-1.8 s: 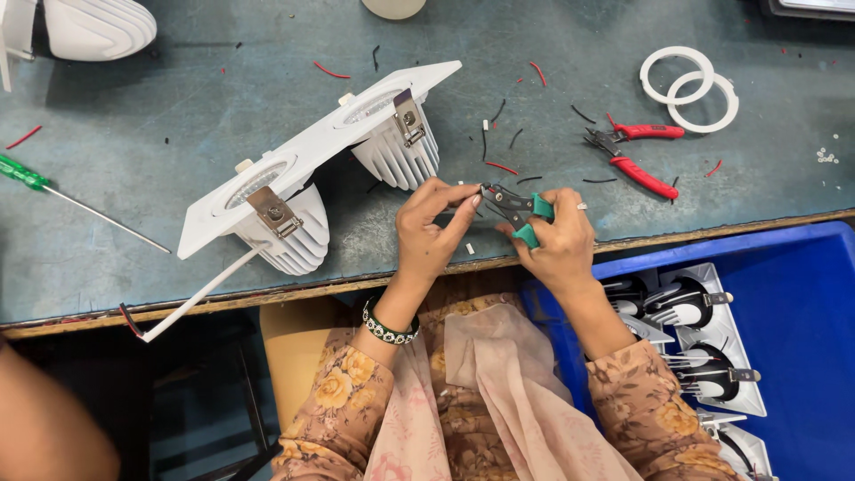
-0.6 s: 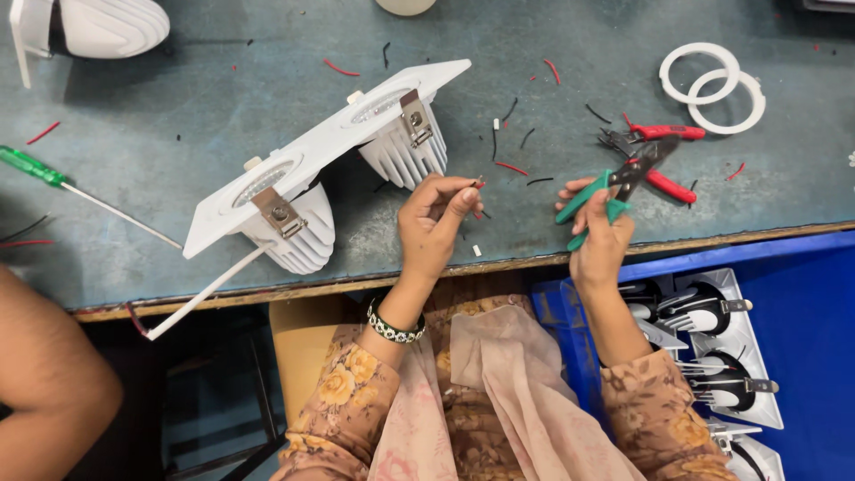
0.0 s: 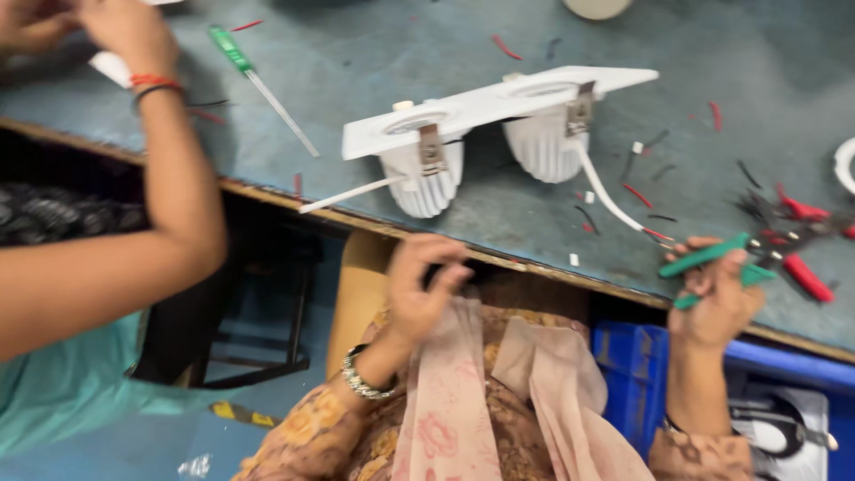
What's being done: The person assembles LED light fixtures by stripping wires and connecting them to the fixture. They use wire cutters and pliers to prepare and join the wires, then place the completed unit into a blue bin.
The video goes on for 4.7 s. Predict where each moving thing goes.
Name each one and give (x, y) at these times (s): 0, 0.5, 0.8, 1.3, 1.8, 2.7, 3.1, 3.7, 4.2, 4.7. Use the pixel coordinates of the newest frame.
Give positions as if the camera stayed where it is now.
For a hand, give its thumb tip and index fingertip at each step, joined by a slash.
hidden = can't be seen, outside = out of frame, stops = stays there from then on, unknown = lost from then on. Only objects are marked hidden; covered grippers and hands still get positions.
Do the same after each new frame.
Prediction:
green-handled wire stripper: (748, 257) (721, 293) (594, 292) (596, 238) (641, 238) (633, 228) (615, 227) (620, 222) (603, 217) (603, 221)
white twin LED light fixture with cables: (492, 127) (473, 127) (489, 131) (514, 138) (523, 111) (540, 115) (597, 112) (537, 90) (533, 81) (530, 81)
left hand: (463, 261)/(455, 239) (365, 203)/(375, 183) (466, 219)/(469, 208) (520, 252)/(544, 243) (563, 250)/(576, 241) (521, 248)/(524, 240) unknown
right hand: (744, 254)/(701, 262) (692, 291)/(663, 305) (574, 299)/(572, 280) (544, 261)/(548, 246) (580, 254)/(581, 243) (582, 262)/(580, 257) (572, 256)/(572, 252) (599, 226)/(597, 208) (602, 241)/(594, 192) (592, 237)/(596, 199)

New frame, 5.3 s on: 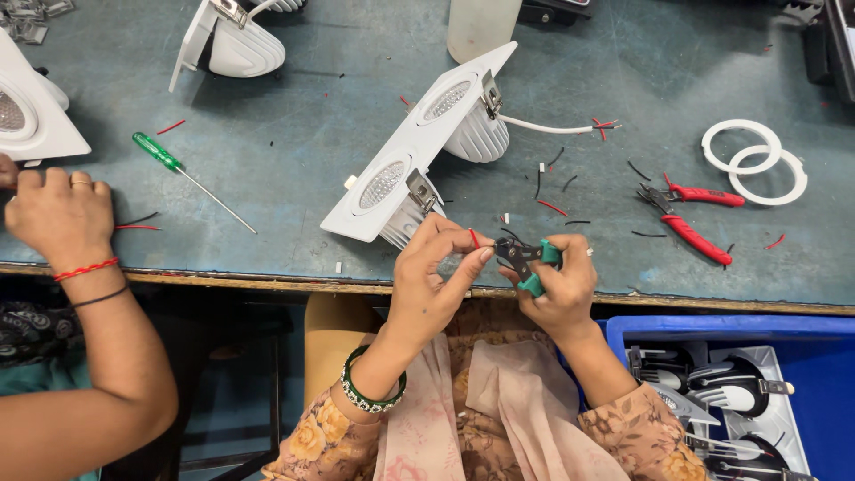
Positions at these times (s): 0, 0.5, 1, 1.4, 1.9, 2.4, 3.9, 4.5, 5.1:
green-handled wire stripper: (528, 259) (522, 264) (587, 247) (569, 260) (554, 252) (533, 251) (546, 275) (628, 228) (586, 202)
left hand: (488, 255)/(486, 241) (486, 254)/(486, 244) (495, 252)/(489, 247) (504, 250)/(506, 242) (514, 254)/(513, 245) (505, 261)/(506, 267) (507, 271)/(508, 273) (512, 254)/(513, 254) (492, 253)/(496, 257)
right hand: (502, 270)/(529, 267) (509, 274)/(514, 272) (560, 258)/(542, 256) (532, 267)/(529, 259) (556, 274)/(551, 229) (536, 267)/(524, 228) (533, 285)/(548, 280) (595, 239)/(628, 238) (514, 253)/(514, 253)

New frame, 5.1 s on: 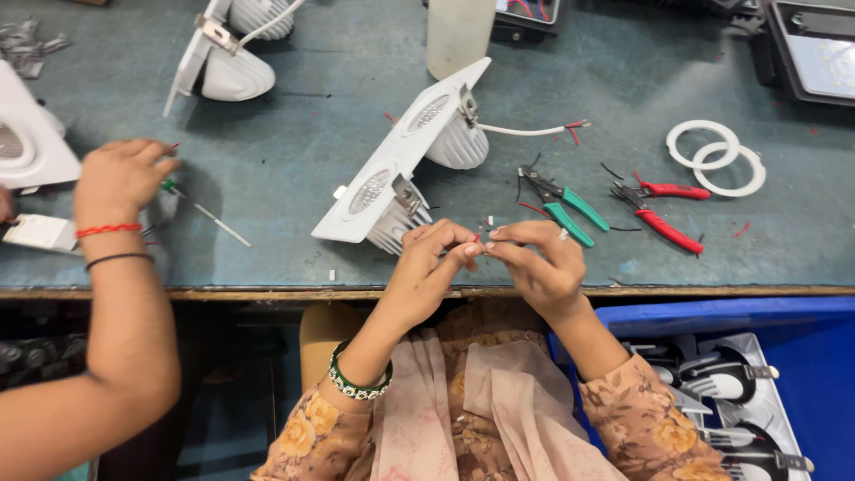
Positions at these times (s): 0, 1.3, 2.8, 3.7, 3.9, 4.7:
left hand: (472, 247)/(477, 252) (481, 278)/(477, 271) (478, 283)/(470, 280) (466, 282)/(466, 277) (470, 284)/(467, 280) (460, 287)/(466, 284)
right hand: (493, 246)/(493, 245) (495, 279)/(497, 273) (488, 286)/(495, 282) (498, 284)/(480, 297) (491, 292)/(488, 283) (488, 303)/(483, 310)

